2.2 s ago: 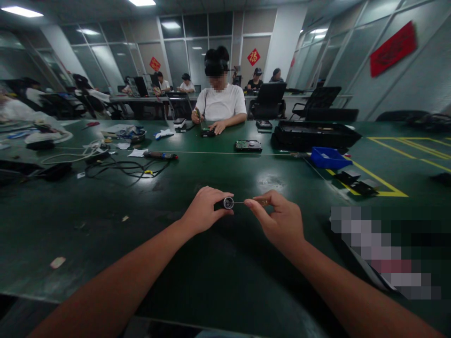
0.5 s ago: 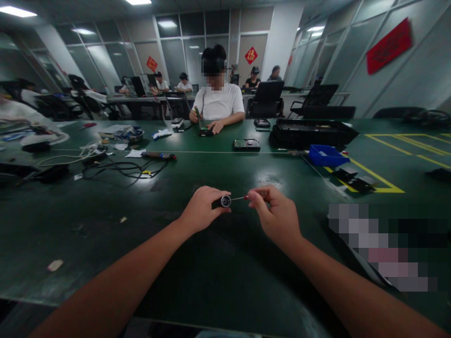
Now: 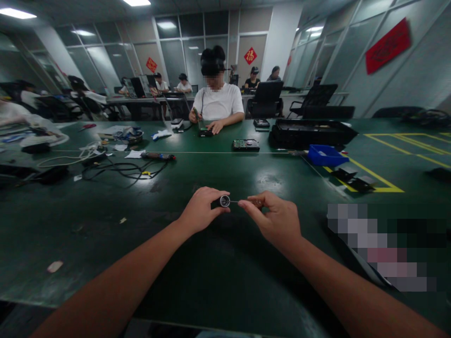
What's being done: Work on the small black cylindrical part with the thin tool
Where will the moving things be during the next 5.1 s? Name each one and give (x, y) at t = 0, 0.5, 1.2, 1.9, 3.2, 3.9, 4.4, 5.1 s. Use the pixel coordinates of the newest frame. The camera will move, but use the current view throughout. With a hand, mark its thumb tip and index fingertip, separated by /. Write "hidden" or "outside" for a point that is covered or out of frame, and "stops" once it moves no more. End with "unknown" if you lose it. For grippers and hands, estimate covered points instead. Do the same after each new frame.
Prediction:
thin screwdriver with reddish handle: (248, 202) (246, 201) (250, 195) (248, 197) (253, 193) (249, 197) (252, 193) (249, 197)
right hand: (240, 202)/(247, 205) (247, 200)/(241, 196) (257, 186)/(252, 189) (248, 195)/(247, 195) (265, 181)/(260, 185) (251, 194)/(250, 193) (264, 181)/(256, 186) (248, 193)/(251, 198)

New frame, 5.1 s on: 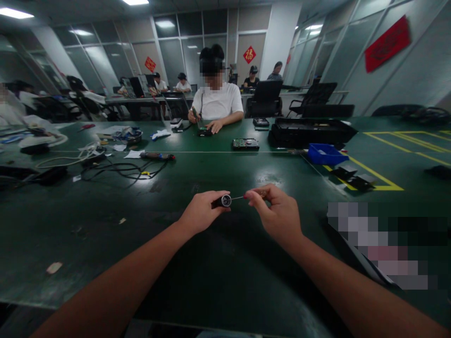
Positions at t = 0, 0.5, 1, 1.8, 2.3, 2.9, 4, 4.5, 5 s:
thin screwdriver with reddish handle: (249, 196) (247, 199) (251, 194) (248, 197) (248, 196) (247, 197) (262, 194) (243, 207) (247, 207)
small round black insert: (226, 201) (225, 200) (226, 199) (225, 200) (225, 198) (226, 198) (232, 213) (233, 210) (231, 205)
right hand: (247, 192)/(250, 197) (250, 196)/(245, 197) (264, 180)/(256, 187) (252, 191)/(248, 193) (252, 191)/(248, 192) (249, 194)/(245, 193) (253, 188)/(256, 193) (235, 208)/(239, 213) (236, 207)/(231, 204)

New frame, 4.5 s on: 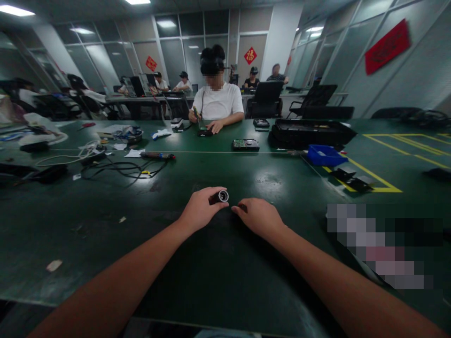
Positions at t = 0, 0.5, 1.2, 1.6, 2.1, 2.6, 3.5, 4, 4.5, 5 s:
black cylindrical housing with silver rim: (220, 197) (223, 199) (226, 206) (221, 198) (219, 197) (220, 197) (222, 201) stops
thin screwdriver with reddish handle: (243, 207) (247, 206) (247, 200) (252, 194) (247, 195) (247, 194) (245, 200) (253, 193) (245, 197) (246, 199)
small round black insert: (233, 209) (232, 205) (231, 206) (224, 197) (223, 196) (224, 196) (225, 200) stops
left hand: (226, 204)/(227, 189) (229, 207)/(231, 193) (234, 216)/(239, 201) (228, 206)/(229, 191) (226, 204)/(228, 190) (227, 205)/(229, 190) (228, 208)/(231, 194) (230, 209)/(234, 194) (228, 207)/(229, 191) (228, 208)/(231, 196)
right hand: (235, 207)/(239, 213) (236, 207)/(231, 204) (235, 203)/(238, 198) (246, 194)/(240, 188) (252, 196)/(247, 188) (252, 192)/(248, 188) (248, 198)/(243, 194) (265, 179)/(258, 185) (248, 195)/(246, 193) (248, 199)/(245, 196)

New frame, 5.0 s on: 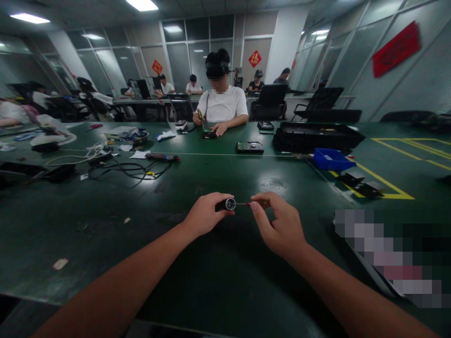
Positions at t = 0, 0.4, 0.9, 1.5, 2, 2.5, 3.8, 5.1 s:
thin screwdriver with reddish handle: (252, 204) (252, 200) (257, 196) (254, 204) (254, 206) (253, 201) (255, 202) (257, 197)
right hand: (253, 203)/(251, 200) (258, 198)/(252, 194) (270, 185)/(264, 188) (249, 203)/(256, 208) (246, 205)/(257, 213) (259, 197)/(256, 195) (251, 198)/(259, 205) (268, 187)/(261, 190)

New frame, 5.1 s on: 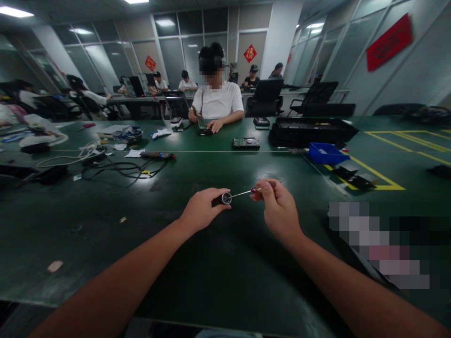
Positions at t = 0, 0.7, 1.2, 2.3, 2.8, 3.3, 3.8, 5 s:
black cylindrical housing with silver rim: (223, 199) (223, 199) (222, 199) (223, 199) (223, 201) (222, 201) (217, 191) (226, 204)
thin screwdriver with reddish handle: (252, 192) (247, 198) (252, 193) (246, 198) (250, 197) (257, 195) (244, 202) (247, 206)
left hand: (229, 206)/(231, 192) (228, 206)/(231, 192) (226, 205)/(232, 192) (228, 205)/(232, 192) (226, 205)/(232, 194) (224, 204)/(230, 194) (224, 196)/(223, 185) (233, 210)/(237, 199)
right hand: (263, 182)/(256, 185) (251, 197)/(244, 198) (263, 178)/(257, 186) (248, 197)/(243, 194) (255, 195)/(249, 193) (255, 189)/(254, 192) (240, 203)/(237, 202) (237, 205)/(231, 203)

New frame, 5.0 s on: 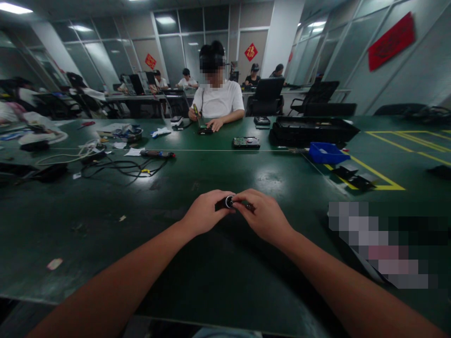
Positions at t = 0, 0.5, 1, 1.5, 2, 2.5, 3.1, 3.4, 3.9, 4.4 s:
thin screwdriver with reddish handle: (247, 205) (246, 202) (249, 195) (247, 196) (251, 200) (246, 195) (251, 190) (249, 192) (247, 195) (255, 189)
small round black insert: (232, 202) (233, 207) (224, 196) stops
left hand: (233, 209)/(237, 198) (235, 215)/(240, 204) (227, 203)/(229, 190) stops
right hand: (237, 204)/(231, 202) (236, 203)/(236, 196) (242, 197)/(236, 190) (248, 197)/(244, 191) (240, 199)/(248, 202) (247, 197)/(243, 191) (264, 181)/(256, 184) (254, 187)/(250, 189) (251, 192)/(245, 192) (266, 176)/(260, 182)

